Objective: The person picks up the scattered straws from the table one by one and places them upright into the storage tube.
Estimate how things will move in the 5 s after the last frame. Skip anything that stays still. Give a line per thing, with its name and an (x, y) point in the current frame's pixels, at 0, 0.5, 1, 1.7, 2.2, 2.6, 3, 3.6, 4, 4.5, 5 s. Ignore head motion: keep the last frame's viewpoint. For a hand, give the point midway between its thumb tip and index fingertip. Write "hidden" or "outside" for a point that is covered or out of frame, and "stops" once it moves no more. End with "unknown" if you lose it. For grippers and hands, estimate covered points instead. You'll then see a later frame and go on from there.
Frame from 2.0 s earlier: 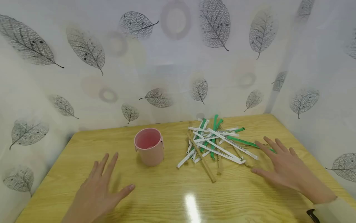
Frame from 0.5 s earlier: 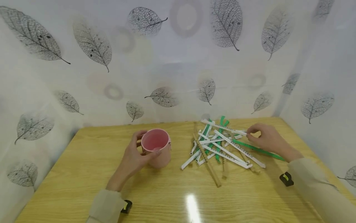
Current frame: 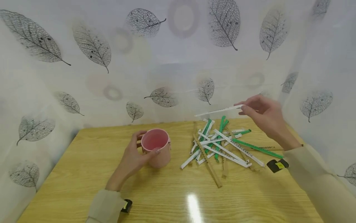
white paper-wrapped straw: (219, 111) (186, 103) (162, 116) (166, 129) (163, 149) stops
brown paper-wrapped straw: (207, 162) (207, 162) (207, 162) (207, 162) (205, 162) (206, 165) (201, 152) (175, 114) (158, 113) (156, 127) (142, 129)
right hand: (242, 107) (200, 81) (163, 92) (165, 116) (195, 140) (191, 142) (191, 139) (179, 92) (165, 93) (159, 113) (165, 116)

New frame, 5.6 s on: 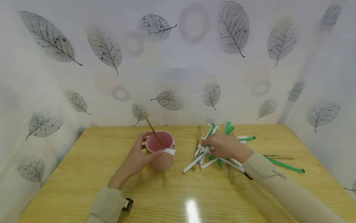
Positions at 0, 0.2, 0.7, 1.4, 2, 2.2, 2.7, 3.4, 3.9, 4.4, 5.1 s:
white wrapped straw with black print: (226, 159) (225, 159) (224, 153) (211, 132) (190, 117) (183, 114) (172, 121) (169, 131) (169, 131) (157, 130) (157, 130)
right hand: (205, 149) (205, 150) (204, 136) (207, 115) (194, 96) (187, 93) (172, 102) (167, 119) (167, 122) (186, 124) (204, 139)

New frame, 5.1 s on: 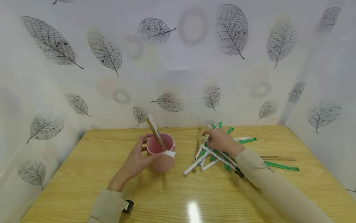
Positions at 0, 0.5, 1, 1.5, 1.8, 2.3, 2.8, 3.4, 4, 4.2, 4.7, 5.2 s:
white wrapped straw with black print: (219, 152) (219, 146) (210, 127) (196, 118) (185, 114) (170, 118) (168, 132) (159, 131) stops
white wrapped straw with black print: hidden hidden hidden hidden hidden hidden hidden hidden (239, 159) (240, 160) (240, 159) (230, 145)
right hand: (204, 140) (203, 124) (203, 107) (193, 99) (185, 94) (171, 101) (166, 117) (170, 119) (214, 136) (216, 143) (217, 142) (216, 124)

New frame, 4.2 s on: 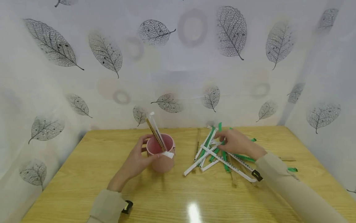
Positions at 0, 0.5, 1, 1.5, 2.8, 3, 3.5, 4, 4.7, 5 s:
white wrapped straw with black print: (239, 160) (239, 159) (229, 145) (209, 123) (169, 128) (170, 133) (160, 132) stops
right hand: (216, 143) (217, 142) (215, 124) (206, 106) (166, 113) (167, 120) (174, 123) (207, 140) (205, 147) (205, 140)

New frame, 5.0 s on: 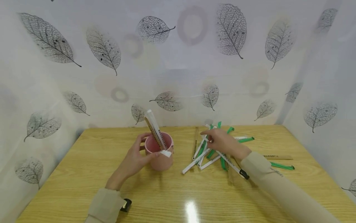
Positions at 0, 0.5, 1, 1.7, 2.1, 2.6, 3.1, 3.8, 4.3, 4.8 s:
white wrapped straw with black print: (225, 157) (214, 137) (195, 118) (168, 119) (168, 130) (161, 128) stops
brown paper-wrapped straw: (239, 162) (239, 162) (239, 162) (239, 162) (239, 162) (239, 162) (239, 162) (238, 162) (233, 151) (219, 130)
right hand: (204, 138) (204, 112) (194, 94) (167, 100) (165, 116) (170, 120) (208, 125) (224, 140) (225, 126) (218, 109)

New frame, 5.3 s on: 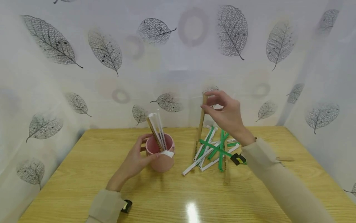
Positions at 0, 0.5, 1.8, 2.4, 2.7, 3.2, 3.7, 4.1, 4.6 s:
brown paper-wrapped straw: (202, 120) (203, 114) (169, 131) (163, 130) stops
green wrapped straw: (225, 153) (225, 153) (225, 153) (225, 153) (200, 154) (202, 152) (215, 140) (196, 119) (172, 114)
right hand: (204, 101) (208, 105) (167, 122) (181, 135) (196, 154) (199, 153) (197, 128) (188, 102) (172, 95)

